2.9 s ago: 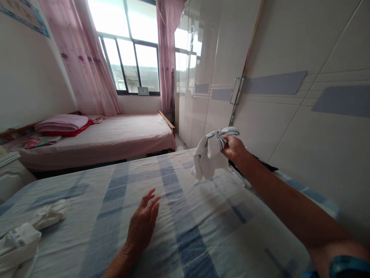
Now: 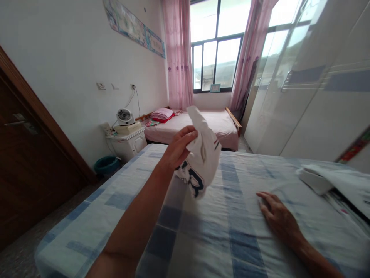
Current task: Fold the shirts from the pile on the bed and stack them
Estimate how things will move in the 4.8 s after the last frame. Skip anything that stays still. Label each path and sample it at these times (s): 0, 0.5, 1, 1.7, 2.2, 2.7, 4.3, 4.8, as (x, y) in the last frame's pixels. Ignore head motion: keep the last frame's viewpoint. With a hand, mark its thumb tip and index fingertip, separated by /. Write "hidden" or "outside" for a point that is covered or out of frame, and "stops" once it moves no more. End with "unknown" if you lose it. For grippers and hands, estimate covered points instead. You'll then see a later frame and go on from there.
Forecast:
white T-shirt with navy IOKR lettering: (199, 158) (235, 192) (228, 173) (225, 196) (224, 197) (223, 196) (232, 196) (246, 177)
left hand: (198, 132)/(200, 131) (202, 174)/(200, 171) (175, 144)/(176, 143) (200, 178)/(201, 175) (199, 175)/(200, 176) (199, 174)/(200, 176) (194, 163)/(196, 165) (206, 118)/(205, 120)
right hand: (262, 202)/(256, 194) (265, 203)/(261, 189) (283, 193)/(275, 189) (262, 205)/(259, 194) (270, 202)/(267, 202) (270, 203)/(267, 203) (290, 196)/(286, 196) (331, 154)/(327, 155)

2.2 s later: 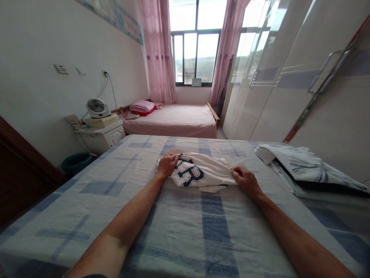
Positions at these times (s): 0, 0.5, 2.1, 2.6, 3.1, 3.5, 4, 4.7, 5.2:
white T-shirt with navy IOKR lettering: (198, 171) (198, 171) (203, 168) (212, 150) (207, 169) (195, 154) (188, 194) (190, 195) (185, 199)
left hand: (178, 157)/(179, 159) (178, 157)/(179, 159) (172, 144)/(174, 148) (180, 102)/(180, 104) (185, 173)/(186, 170) (153, 143)/(157, 142) (156, 163)/(153, 163) (152, 167)/(149, 172) (148, 169)/(145, 173)
right hand: (233, 171)/(231, 172) (233, 172)/(232, 173) (244, 163)/(242, 163) (265, 125)/(265, 128) unknown

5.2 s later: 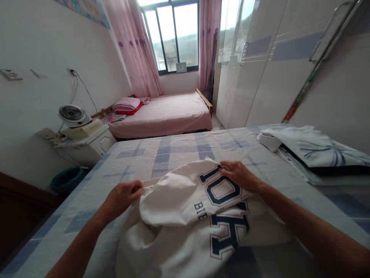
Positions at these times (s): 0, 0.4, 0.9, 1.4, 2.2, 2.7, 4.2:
white T-shirt with navy IOKR lettering: (194, 216) (197, 182) (198, 185) (196, 182) (195, 175) (192, 192) (193, 175)
left hand: (143, 188)/(141, 193) (130, 131)/(131, 130) (152, 221)/(160, 194) (136, 188)/(138, 186) (149, 180)/(145, 172) (131, 183)/(133, 178) (175, 152)/(175, 146)
right hand: (221, 168)/(220, 172) (241, 118)/(237, 119) (256, 195)/(249, 183) (271, 186)/(264, 184) (248, 170)/(249, 168) (262, 171)/(261, 175) (236, 146)/(242, 153)

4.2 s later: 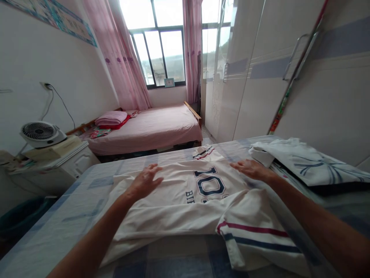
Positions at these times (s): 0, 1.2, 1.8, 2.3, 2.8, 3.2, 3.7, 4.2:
white T-shirt with navy IOKR lettering: (185, 205) (178, 201) (178, 202) (179, 200) (178, 200) stops
left hand: (162, 178)/(162, 170) (209, 195)/(216, 192) (211, 195)/(220, 189) (207, 192)/(217, 183) (206, 193)/(215, 189) (206, 193)/(214, 190) (207, 193)/(214, 191) (217, 205)/(219, 200)
right hand: (230, 165)/(238, 172) (231, 180)/(230, 184) (223, 183)/(220, 179) (242, 168)/(238, 165) (244, 172)/(244, 173) (250, 174)/(251, 174) (251, 178)/(251, 174) (272, 196)/(267, 188)

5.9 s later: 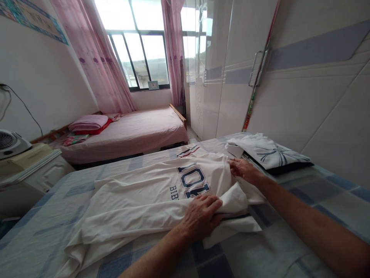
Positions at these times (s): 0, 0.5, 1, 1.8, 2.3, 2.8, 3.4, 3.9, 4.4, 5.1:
white T-shirt with navy IOKR lettering: (166, 199) (169, 200) (174, 198) (171, 213) (180, 244) (173, 212) (168, 200) (171, 233) (170, 229) (170, 228)
left hand: (223, 215)/(225, 207) (221, 224)/(224, 209) (80, 248)/(88, 222) outside outside (79, 261)/(84, 247) (52, 272)/(59, 276) (64, 257)/(67, 259) (88, 208)/(91, 215) (74, 212)/(72, 203)
right hand: (225, 163)/(228, 165) (231, 178)/(229, 170) (242, 226)/(228, 204) (271, 200)/(259, 190) (286, 232)/(279, 228) (241, 198)/(236, 184) (250, 198)/(242, 190) unknown

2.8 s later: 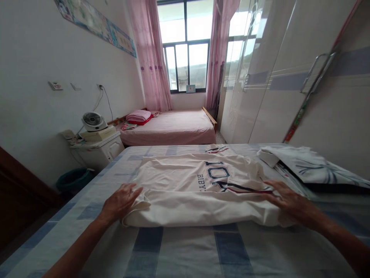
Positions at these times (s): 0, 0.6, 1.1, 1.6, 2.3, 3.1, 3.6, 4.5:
white T-shirt with navy IOKR lettering: (198, 191) (197, 177) (195, 204) (194, 202) (193, 203) (191, 200) (190, 196) (194, 195)
left hand: (140, 194)/(141, 189) (134, 188)/(136, 193) (135, 187)/(134, 191) (146, 166)/(145, 173) (135, 169)/(134, 163) (145, 160)/(146, 159) (158, 166)/(161, 158) (191, 176)/(191, 167)
right hand: (266, 197)/(262, 185) (274, 196)/(268, 189) unknown

